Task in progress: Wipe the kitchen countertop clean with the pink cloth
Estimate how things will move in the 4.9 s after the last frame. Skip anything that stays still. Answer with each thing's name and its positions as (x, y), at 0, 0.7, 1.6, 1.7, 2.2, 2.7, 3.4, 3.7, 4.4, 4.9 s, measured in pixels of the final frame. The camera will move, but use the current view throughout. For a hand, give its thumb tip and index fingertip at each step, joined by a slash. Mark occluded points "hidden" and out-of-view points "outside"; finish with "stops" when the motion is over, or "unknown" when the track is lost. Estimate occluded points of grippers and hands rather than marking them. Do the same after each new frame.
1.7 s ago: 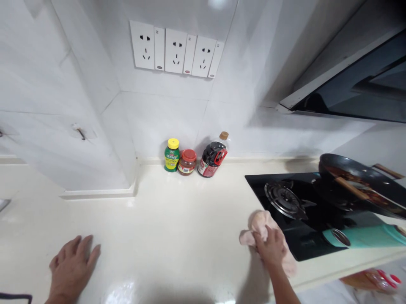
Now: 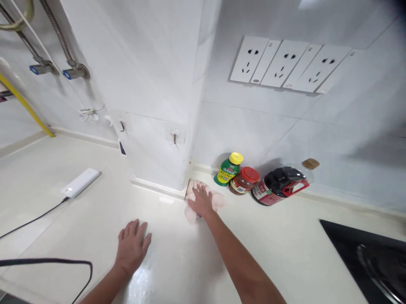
pink cloth: (202, 201) (172, 219) (178, 254) (166, 272) outside (202, 287) outside outside outside (194, 303)
left hand: (147, 235)/(145, 225) (146, 234)/(143, 223) (146, 232)/(143, 223) (144, 231)/(143, 223) (147, 231)/(143, 222) (148, 230)/(144, 222) (150, 230)/(146, 221) (150, 231)/(145, 221) (135, 251)/(140, 239) (108, 259)/(115, 248)
right hand: (190, 201)/(193, 190) (158, 227)/(161, 209) (157, 280)/(161, 246) outside/(144, 278) outside outside/(187, 281) outside outside outside/(164, 292) outside

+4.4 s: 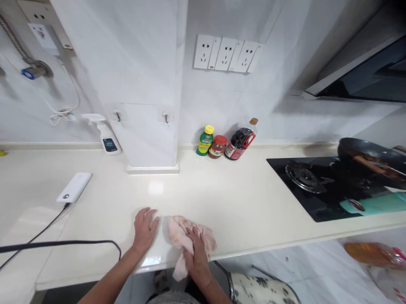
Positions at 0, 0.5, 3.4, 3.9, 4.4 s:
pink cloth: (190, 241) (206, 233) hidden (173, 230) (245, 232)
left hand: (155, 218)/(154, 211) (134, 232)/(135, 225) (137, 233)/(136, 226) stops
right hand: (186, 249)/(185, 234) (233, 226)/(237, 220) unknown

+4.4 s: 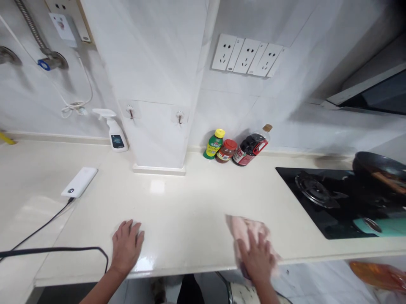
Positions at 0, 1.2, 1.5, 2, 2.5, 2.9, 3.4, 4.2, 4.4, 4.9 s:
pink cloth: (251, 242) (199, 172) (195, 195) (151, 190) (121, 203) (200, 196) (202, 200) (112, 255) (132, 262) (151, 219)
left hand: (140, 234)/(139, 226) (142, 234)/(142, 220) (143, 234)/(142, 220) (143, 235)/(141, 221) (142, 236)/(136, 227) (143, 236)/(137, 226) (143, 237)/(138, 225) (94, 269)/(88, 253) (114, 287)/(114, 266) (151, 220)/(148, 208)
right hand: (239, 240)/(247, 230) (191, 170)/(193, 164) (186, 195)/(188, 187) (142, 194)/(144, 185) (114, 217)/(109, 208) (192, 198)/(194, 188) (189, 201)/(196, 192) (97, 295)/(80, 278) (120, 303)/(105, 292) (149, 223)/(143, 213)

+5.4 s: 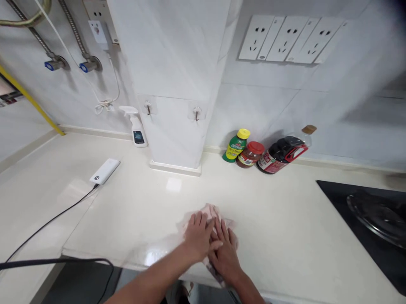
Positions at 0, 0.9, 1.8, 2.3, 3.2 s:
pink cloth: (210, 232) (158, 240) (193, 258) (194, 265) (127, 208)
left hand: (222, 242)/(213, 219) (170, 255)/(166, 230) (196, 290)/(208, 262) (193, 285)/(204, 269) (139, 204)/(131, 195)
right hand: (209, 244)/(207, 224) (265, 248)/(269, 237) (265, 247)/(269, 236) (265, 248)/(270, 237) (261, 247)/(267, 235)

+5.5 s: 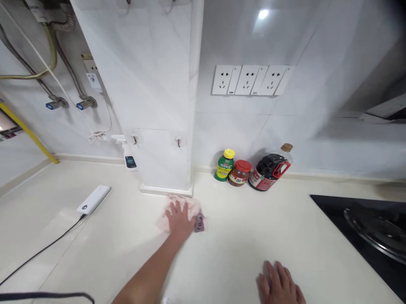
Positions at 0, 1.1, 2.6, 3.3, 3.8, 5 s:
pink cloth: (182, 215) (107, 254) (132, 302) (114, 291) outside outside
left hand: (194, 216)/(185, 203) (113, 258)/(110, 245) outside/(121, 298) outside/(117, 282) outside (161, 257)/(163, 243)

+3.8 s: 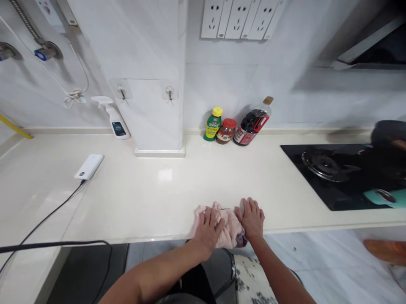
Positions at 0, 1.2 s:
pink cloth: (221, 226) (258, 217)
left hand: (212, 239)/(222, 220) (163, 200)/(163, 192)
right hand: (238, 208)/(243, 200) (239, 233)/(234, 214)

